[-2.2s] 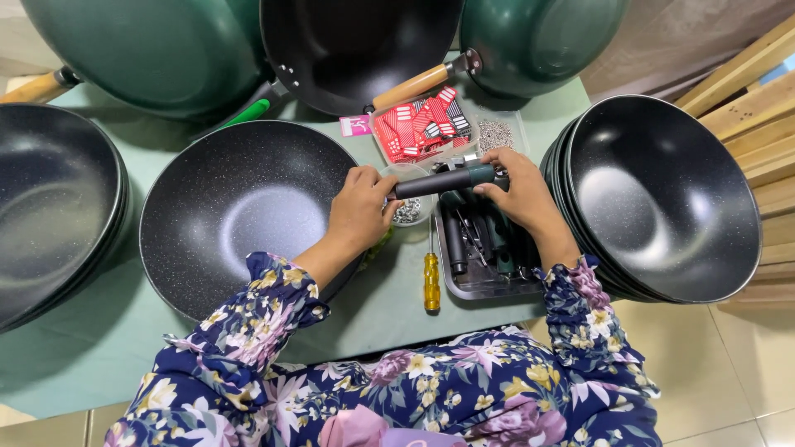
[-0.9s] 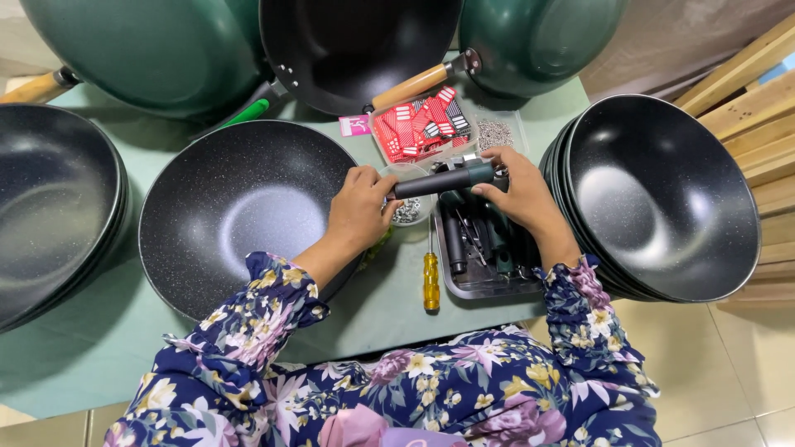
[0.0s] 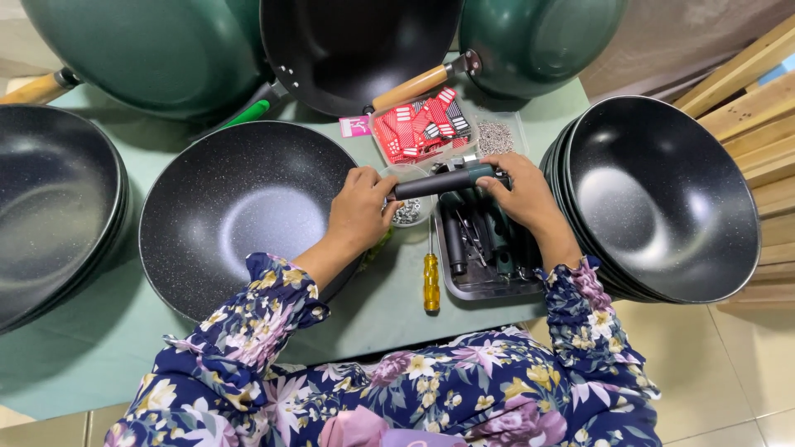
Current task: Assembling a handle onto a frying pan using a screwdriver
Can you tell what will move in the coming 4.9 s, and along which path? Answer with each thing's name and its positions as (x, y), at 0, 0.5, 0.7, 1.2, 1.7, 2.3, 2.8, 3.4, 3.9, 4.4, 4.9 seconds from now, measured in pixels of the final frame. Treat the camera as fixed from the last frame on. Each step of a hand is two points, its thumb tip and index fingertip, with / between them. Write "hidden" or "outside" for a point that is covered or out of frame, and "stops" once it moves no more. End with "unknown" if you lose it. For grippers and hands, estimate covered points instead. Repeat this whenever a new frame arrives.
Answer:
right hand: (477, 179)/(480, 160) (477, 181)/(482, 159) (475, 182)/(484, 160) (477, 179)/(484, 161) (478, 184)/(480, 162) (485, 177)/(486, 161) (491, 174)/(491, 162) (505, 165)/(498, 160) (502, 179)/(494, 159) (495, 170)/(490, 158) (502, 169)/(494, 154)

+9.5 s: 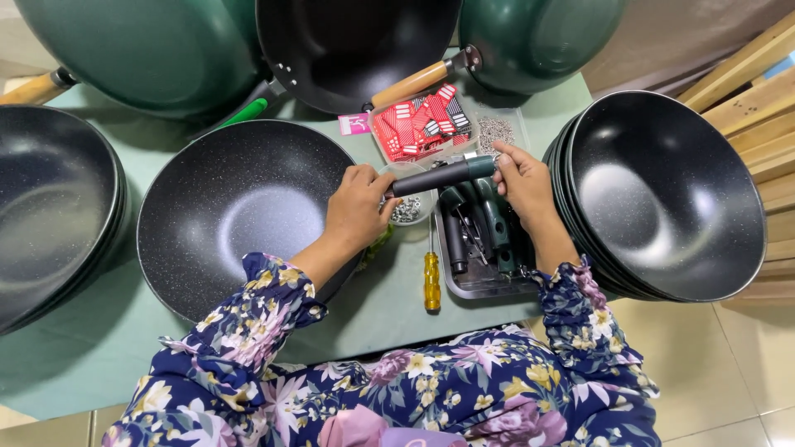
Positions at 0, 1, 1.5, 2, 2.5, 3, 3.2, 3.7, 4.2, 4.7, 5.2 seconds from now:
right hand: (503, 158)/(494, 147) (497, 158)/(498, 152) (500, 161)/(497, 158) (496, 163)/(497, 151) (497, 158)/(496, 152) (501, 163)/(494, 158) (498, 157)/(494, 163) (499, 164)/(499, 154) (498, 157)/(498, 150) (497, 163)/(496, 152) (498, 154)/(495, 163)

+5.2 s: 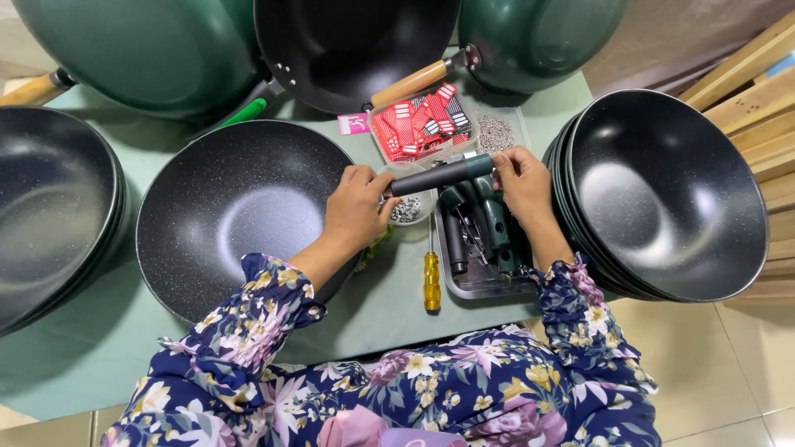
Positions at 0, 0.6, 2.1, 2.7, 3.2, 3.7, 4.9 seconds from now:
black pan handle with green end cap: (443, 175) (443, 180) (471, 143) stops
metal hanging-loop screw: (497, 160) (498, 167) (488, 185) (488, 185) (488, 185) (488, 185) hidden
small silver bead chain: hidden hidden (481, 116) (482, 118) (483, 119) (484, 118) (410, 89)
left hand: (396, 200)/(390, 179) (396, 205)/(390, 184) (486, 82)/(483, 107) (492, 90)/(482, 113) (490, 89)/(480, 116) (493, 87)/(484, 118) (401, 97)/(404, 93)
right hand: (498, 153)/(494, 163) (494, 158)/(493, 175) (492, 118)/(488, 120) (486, 117)/(486, 123) (493, 124)/(493, 124) (488, 126)/(486, 130) (419, 79)/(411, 73)

